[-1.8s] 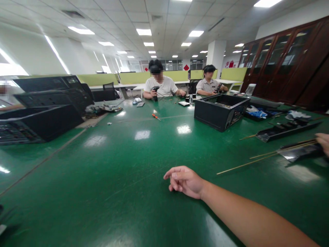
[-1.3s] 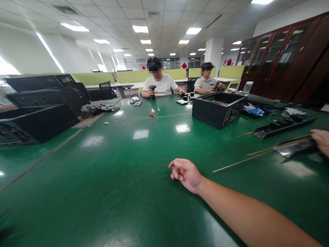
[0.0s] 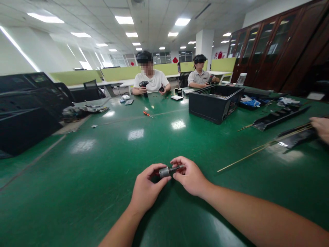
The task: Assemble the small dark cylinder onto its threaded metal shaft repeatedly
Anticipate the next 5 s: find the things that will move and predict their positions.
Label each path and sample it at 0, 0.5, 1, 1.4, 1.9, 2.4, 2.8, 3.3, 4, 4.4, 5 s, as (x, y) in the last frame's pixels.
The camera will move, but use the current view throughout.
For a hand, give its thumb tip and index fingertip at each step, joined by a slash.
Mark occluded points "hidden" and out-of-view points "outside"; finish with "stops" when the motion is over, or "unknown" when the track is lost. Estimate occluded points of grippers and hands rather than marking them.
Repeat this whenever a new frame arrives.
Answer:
right hand: (174, 175)/(171, 165) (173, 175)/(171, 169) (173, 178)/(171, 172) (171, 180)/(171, 177) (172, 177)/(172, 165) (171, 175)/(170, 171) (172, 174)/(171, 171) (172, 174)/(172, 170) stops

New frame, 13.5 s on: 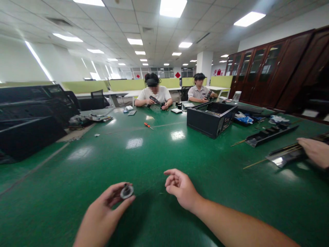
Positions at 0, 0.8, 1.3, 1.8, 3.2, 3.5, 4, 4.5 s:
small metal motor with threaded shaft and dark sleeve: (126, 191) (161, 187) stops
left hand: (136, 194)/(131, 185) (161, 192)/(161, 185) (161, 190)/(161, 184) (161, 192)/(161, 185) stops
right hand: (166, 190)/(164, 176) (167, 191)/(164, 186) (167, 192)/(164, 187) (167, 192)/(164, 189) stops

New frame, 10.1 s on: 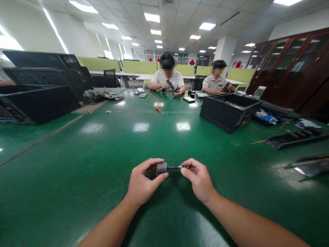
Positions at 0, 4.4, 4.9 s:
right hand: (181, 169)/(181, 169) (171, 193)/(162, 198) (179, 183)/(173, 164)

